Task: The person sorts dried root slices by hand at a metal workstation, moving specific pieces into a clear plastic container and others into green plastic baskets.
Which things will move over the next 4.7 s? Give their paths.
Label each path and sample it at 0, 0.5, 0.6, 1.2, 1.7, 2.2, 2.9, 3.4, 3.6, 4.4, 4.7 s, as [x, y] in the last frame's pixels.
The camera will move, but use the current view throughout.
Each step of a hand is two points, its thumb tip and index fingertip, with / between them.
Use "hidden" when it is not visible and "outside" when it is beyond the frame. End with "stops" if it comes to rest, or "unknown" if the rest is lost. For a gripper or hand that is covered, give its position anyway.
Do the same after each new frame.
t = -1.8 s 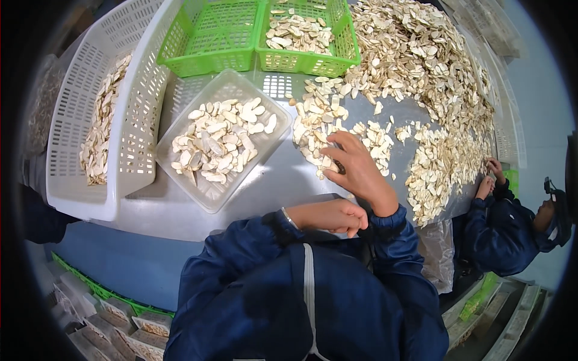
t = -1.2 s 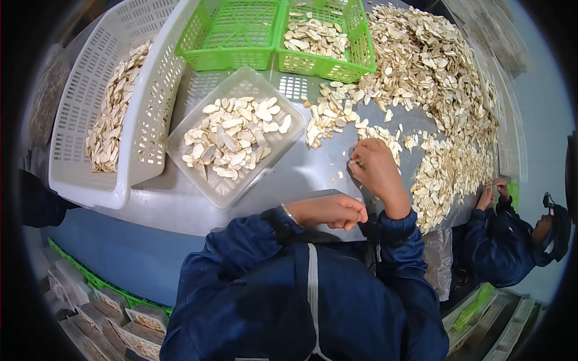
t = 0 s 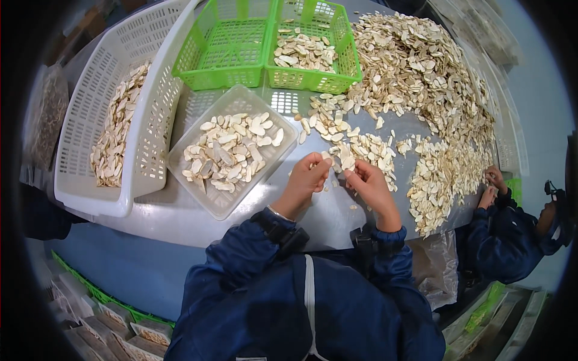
long pale root slice: [347, 160] [351, 161] [351, 161] [344, 161] [335, 163] [339, 170] [338, 169] [347, 174] stops
handful of dried root slices: [321, 162] [317, 178] [317, 178] [321, 169] [320, 169] [319, 173] [321, 174] [322, 176] [322, 176] [324, 179] [323, 182]
left hand: [330, 160]/[327, 169] [323, 162]/[331, 166] [323, 162]/[334, 162] [334, 171]/[336, 158] [336, 169]/[337, 160] [338, 171]/[339, 173] [339, 170]/[342, 171] [340, 176]/[341, 186] [342, 177]/[342, 187] [345, 179]/[347, 180] [343, 182]/[345, 183]
right hand: [344, 173]/[347, 177] [351, 173]/[347, 173] [351, 173]/[347, 168] [355, 171]/[355, 157] [346, 177]/[348, 162] [342, 178]/[345, 165] [343, 181]/[345, 169] [350, 180]/[354, 167] [350, 182]/[354, 170] [348, 181]/[350, 171] [349, 183]/[349, 174]

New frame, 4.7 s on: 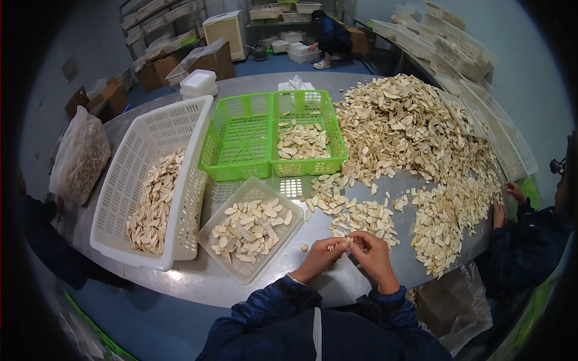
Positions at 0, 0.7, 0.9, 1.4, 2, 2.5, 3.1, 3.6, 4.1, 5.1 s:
left hand: [347, 244]/[350, 245] [343, 240]/[348, 248] [345, 241]/[347, 251] [345, 240]/[346, 251] [345, 240]/[344, 252] [342, 238]/[349, 244] [341, 236]/[346, 245] [348, 240]/[346, 248] [350, 233]/[348, 242] [354, 232]/[352, 244]

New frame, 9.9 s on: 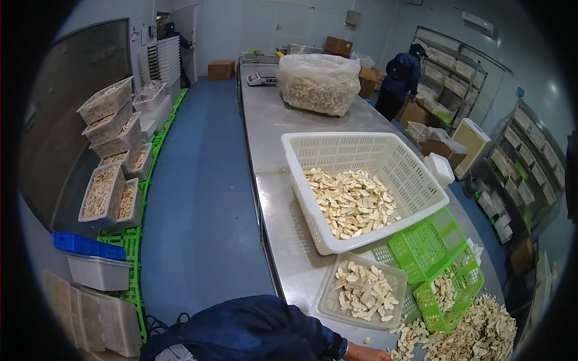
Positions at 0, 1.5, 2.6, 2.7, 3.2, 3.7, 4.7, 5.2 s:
long pale root slice: hidden outside [366, 350] [348, 350] [424, 248] stops
handful of dried root slices: hidden [377, 352] [364, 355] stops
left hand: outside [392, 346]/[393, 353] [379, 354]/[380, 356] [376, 357]/[382, 356] [384, 353]/[385, 356] stops
right hand: outside outside [377, 359]/outside [369, 359]/outside [426, 335]/[427, 332] [400, 352]/[404, 349] [427, 348]/[428, 344] [392, 357]/[394, 357]

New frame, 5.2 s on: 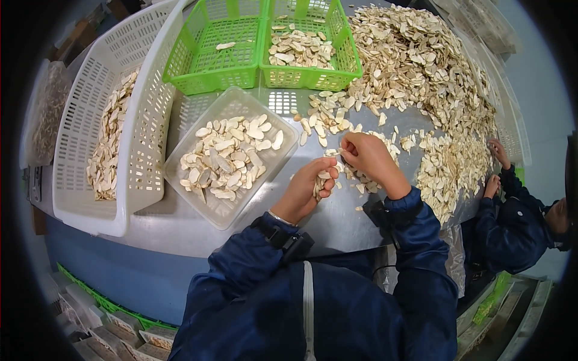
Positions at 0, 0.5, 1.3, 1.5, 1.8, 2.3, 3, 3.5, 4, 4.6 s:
small oval root slice: hidden hidden hidden [351, 140] [354, 145] [357, 151] [355, 138] [353, 146] [355, 137] hidden
right hand: [345, 152]/[347, 149] [377, 100]/[374, 91] [348, 150]/[347, 146] [352, 142]/[351, 138] [354, 146]/[353, 143] [356, 150]/[353, 148] [354, 137]/[348, 137] [361, 144]/[351, 142] [361, 140]/[356, 134] [379, 171]/[377, 162]

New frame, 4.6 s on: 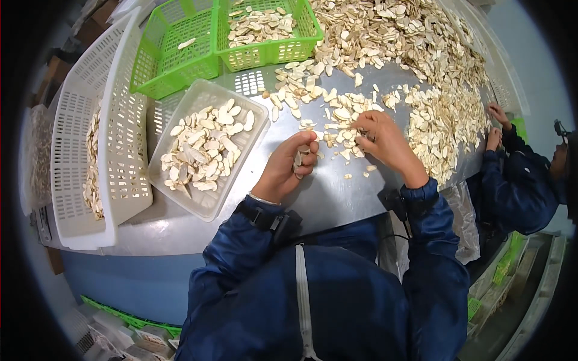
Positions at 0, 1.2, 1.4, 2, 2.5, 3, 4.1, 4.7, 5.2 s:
oval root slice: hidden [359, 137] [342, 108] [276, 20] hidden hidden hidden hidden hidden
right hand: [363, 132]/[359, 124] [365, 135]/[368, 138] [342, 128]/[346, 129] [324, 37]/[317, 33] [328, 99]/[328, 94] [319, 114]/[314, 112] [324, 100]/[326, 98] [287, 114]/[278, 105] [299, 89]/[303, 85]

